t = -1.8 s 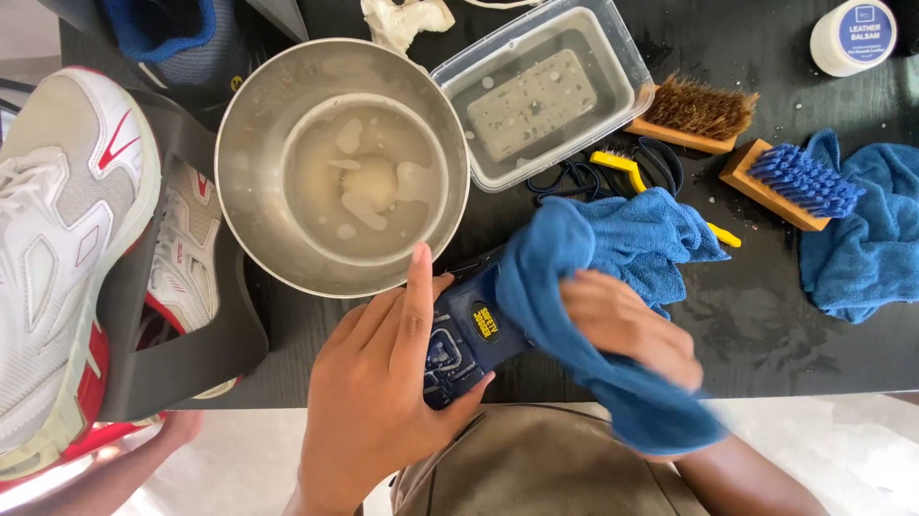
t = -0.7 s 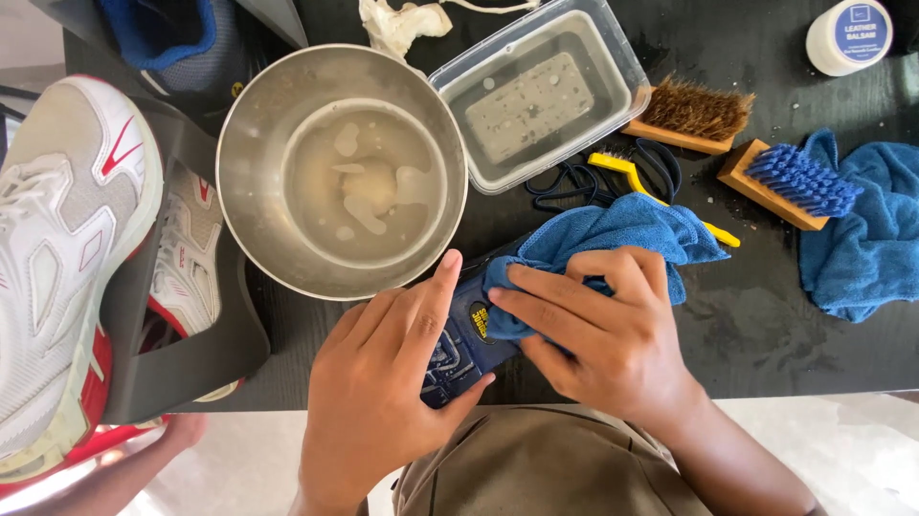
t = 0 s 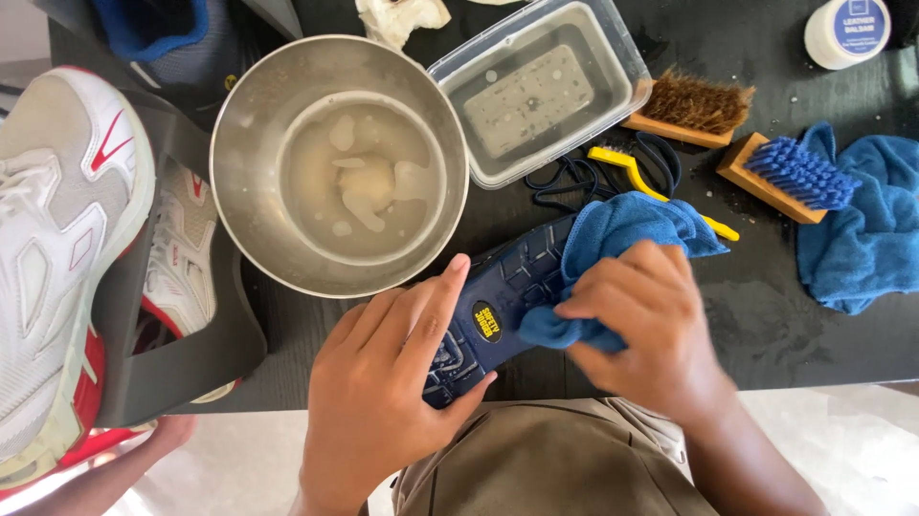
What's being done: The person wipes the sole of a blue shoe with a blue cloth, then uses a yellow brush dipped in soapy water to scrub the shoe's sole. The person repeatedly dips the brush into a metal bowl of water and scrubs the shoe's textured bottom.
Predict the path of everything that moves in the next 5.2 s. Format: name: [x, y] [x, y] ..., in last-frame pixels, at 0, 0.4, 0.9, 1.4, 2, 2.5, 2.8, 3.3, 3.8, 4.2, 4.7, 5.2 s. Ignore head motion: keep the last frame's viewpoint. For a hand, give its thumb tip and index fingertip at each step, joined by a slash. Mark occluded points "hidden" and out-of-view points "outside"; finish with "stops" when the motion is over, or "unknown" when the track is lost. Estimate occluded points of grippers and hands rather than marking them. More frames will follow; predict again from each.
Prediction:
navy blue shoe: [510, 294] [517, 295] [529, 296] [527, 294] [525, 292] [536, 302] [482, 327] [460, 355] [538, 315] [527, 316] [541, 321] [556, 317]
blue cloth: [617, 251] [618, 246] [624, 254] [616, 248] [615, 274] [644, 290] [604, 276] [579, 272] [636, 290] [620, 284] [616, 302] [690, 289]
left hand: [488, 355]/[459, 262] [488, 355]/[463, 259] [499, 349]/[454, 253] [499, 349]/[457, 253] [500, 354]/[457, 258] [498, 364]/[467, 284] [500, 365]/[467, 285] [494, 368]/[462, 287] [495, 374]/[474, 291] stops
right hand: [577, 316]/[569, 318] [571, 288]/[578, 312] [618, 306]/[620, 314] [573, 301]/[579, 316] [526, 332]/[591, 282] [623, 297]/[645, 280] [553, 347]/[523, 308] [578, 348]/[504, 325] [623, 299]/[620, 265] [570, 314]/[574, 296] [593, 281]/[621, 290] [684, 257]/[715, 277]

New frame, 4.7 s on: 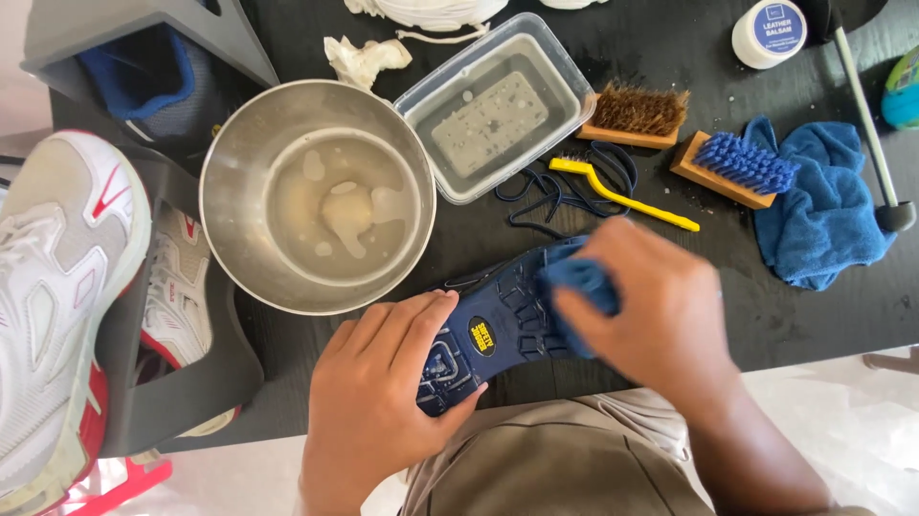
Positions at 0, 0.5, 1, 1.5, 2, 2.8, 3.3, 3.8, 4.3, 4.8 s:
navy blue shoe: [514, 315] [528, 311] [528, 310] [452, 380] [529, 308] [527, 310] [527, 313] [527, 311] [530, 315] [521, 318]
blue cloth: [582, 291] [653, 274] [634, 272] [547, 271] [664, 269] [629, 292] [621, 296] [599, 302] [622, 294] [626, 309]
left hand: [481, 374]/[451, 296] [477, 374]/[452, 294] [480, 381]/[451, 295] [481, 372]/[436, 318] [484, 373]/[445, 297] [486, 373]/[446, 298] [483, 374]/[443, 304] [489, 376]/[443, 304] [494, 379]/[500, 306] [518, 374]/[498, 270]
right hand: [560, 274]/[585, 279] [644, 245]/[674, 261] [619, 259]/[654, 268] [504, 348]/[469, 288] [712, 258]/[701, 235] [644, 265]/[664, 269] [594, 290]/[635, 299] [576, 307]/[612, 318] [597, 303]/[577, 289] [653, 321]/[600, 314]

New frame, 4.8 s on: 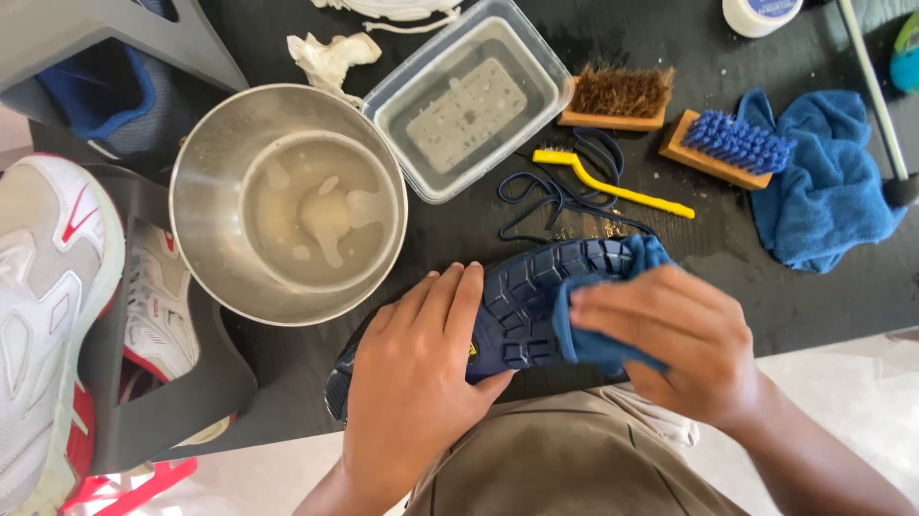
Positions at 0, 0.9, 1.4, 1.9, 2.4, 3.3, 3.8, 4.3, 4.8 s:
navy blue shoe: [503, 318] [498, 314] [499, 317] [492, 316] [489, 303] [466, 340] [448, 324] [423, 324] [414, 330]
blue cloth: [603, 308] [611, 301] [605, 293] [589, 277] [601, 302] [669, 315] [538, 332] [561, 357] [593, 335]
left hand: [503, 374]/[474, 271] [501, 373]/[471, 274] [503, 374]/[470, 276] [501, 373]/[472, 274] [499, 360]/[470, 269] [411, 512]/[308, 395] [332, 392]/[351, 352] [408, 410]/[358, 338] [378, 439]/[364, 350]
right hand: [630, 320]/[576, 314] [635, 318]/[586, 311] [636, 339]/[582, 326] [568, 340]/[536, 314] [553, 369]/[527, 361] [534, 350]/[503, 353] [360, 448]/[305, 435] [466, 456]/[466, 421] [403, 432]/[425, 429]

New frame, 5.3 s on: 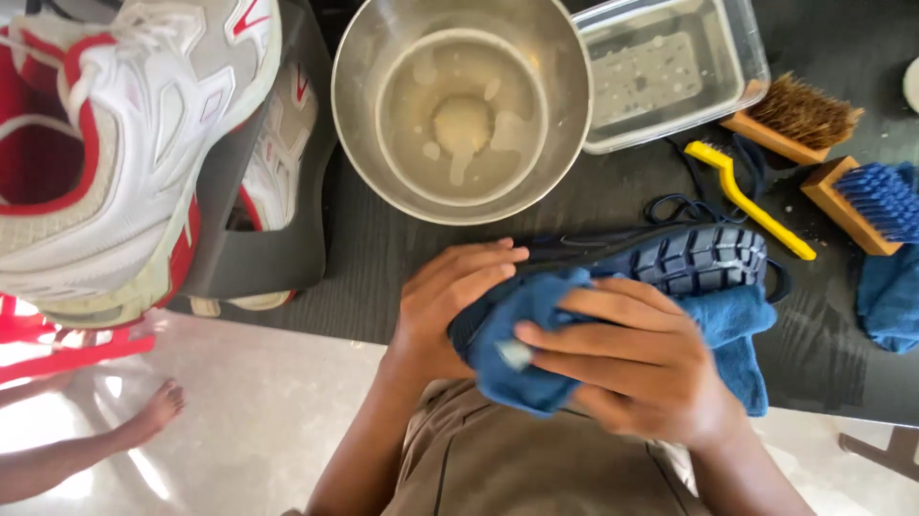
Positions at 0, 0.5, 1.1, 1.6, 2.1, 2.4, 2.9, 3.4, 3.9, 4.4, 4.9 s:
navy blue shoe: [606, 265] [615, 256] [621, 247] [612, 298] [674, 274] [677, 270] [609, 274] [542, 251] [543, 249] [548, 252] [555, 255]
blue cloth: [574, 337] [571, 355] [599, 309] [668, 355] [732, 236] stops
yellow brush: [748, 205] [748, 205] [748, 205] [748, 205] [748, 205] [744, 199] [670, 195] [527, 145] [519, 142] [531, 137] [525, 149]
left hand: [522, 343]/[513, 272] [532, 361]/[508, 265] [537, 350]/[511, 266] [545, 373]/[504, 284] [641, 321]/[623, 229] [650, 325]/[625, 229] [560, 358]/[510, 226] [525, 333]/[488, 214] [520, 317]/[486, 213] [524, 319]/[489, 215] [532, 323]/[490, 215]
right hand: [563, 356]/[536, 358] [640, 353]/[586, 326] [605, 321]/[551, 330] [757, 355]/[686, 329] [874, 263]/[861, 231] [818, 229]/[815, 222] [767, 231]/[789, 216] [567, 158]/[552, 139] [563, 155]/[535, 127] [579, 158]/[558, 125] [569, 148]/[537, 133]

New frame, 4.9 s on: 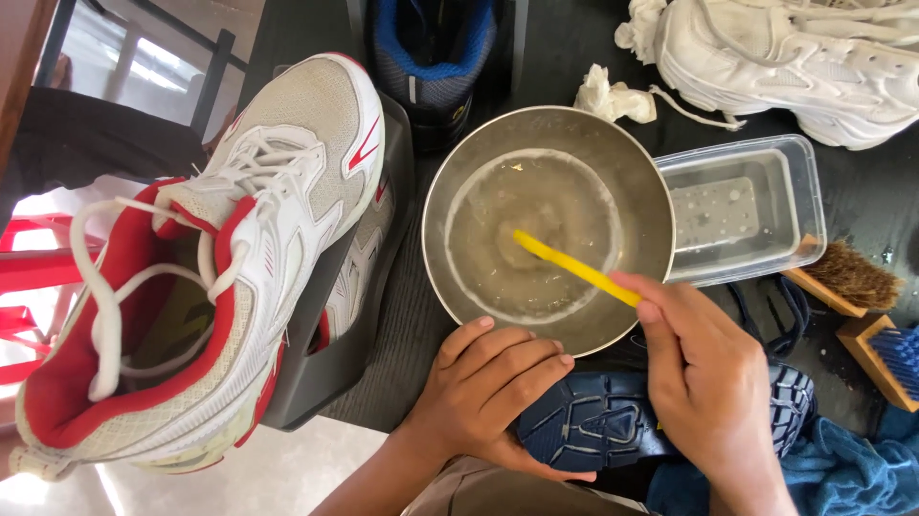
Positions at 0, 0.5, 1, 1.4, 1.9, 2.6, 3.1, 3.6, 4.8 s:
navy blue shoe: [632, 419] [633, 417] [651, 415] [645, 419] [667, 424] [683, 443] [688, 435] [677, 416] [694, 433]
yellow brush: [592, 277] [589, 276] [612, 258] [603, 269] [600, 281] [714, 418] [696, 390] [655, 425] [703, 394]
left hand: [600, 481]/[567, 361] [603, 482]/[566, 359] [605, 480]/[566, 359] [604, 485]/[566, 360] [603, 482]/[570, 369] [628, 497]/[576, 374] [631, 481]/[578, 372] [632, 470]/[583, 370] [638, 479]/[585, 368]
right hand: [649, 305]/[615, 277] [646, 307]/[612, 275] [685, 300]/[652, 271] [666, 302]/[633, 272] [683, 315]/[657, 264] [778, 445]/[755, 412] [744, 405]/[729, 386] [697, 442]/[685, 426] [757, 410]/[740, 386]

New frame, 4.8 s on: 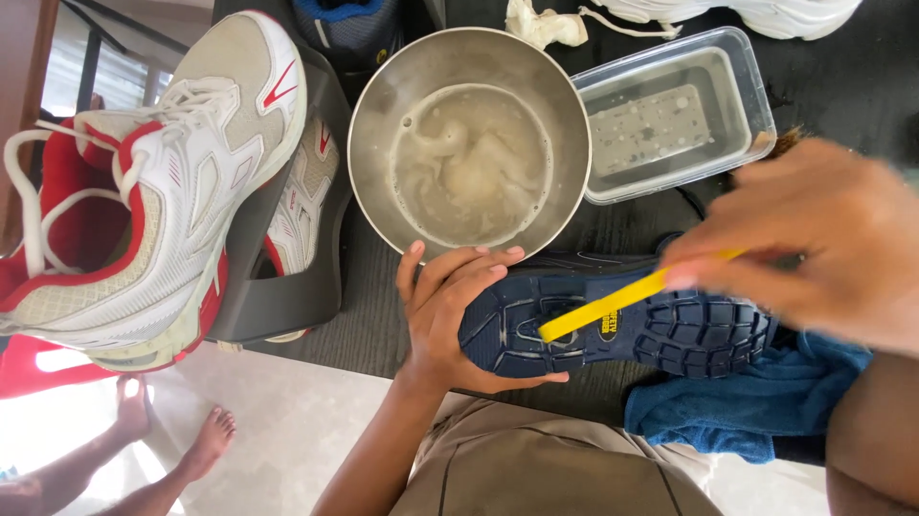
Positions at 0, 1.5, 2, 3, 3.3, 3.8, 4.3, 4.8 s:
yellow brush: [635, 291] [585, 342] [660, 330] [603, 280] [601, 269] [616, 254] [618, 248] [600, 271]
right hand: [669, 286]/[661, 272] [613, 350]/[618, 343] [693, 332]/[686, 322] [548, 224]/[629, 264] [549, 224]/[620, 263] [584, 165]/[650, 223] [564, 170]/[638, 223] [541, 221]/[614, 261]

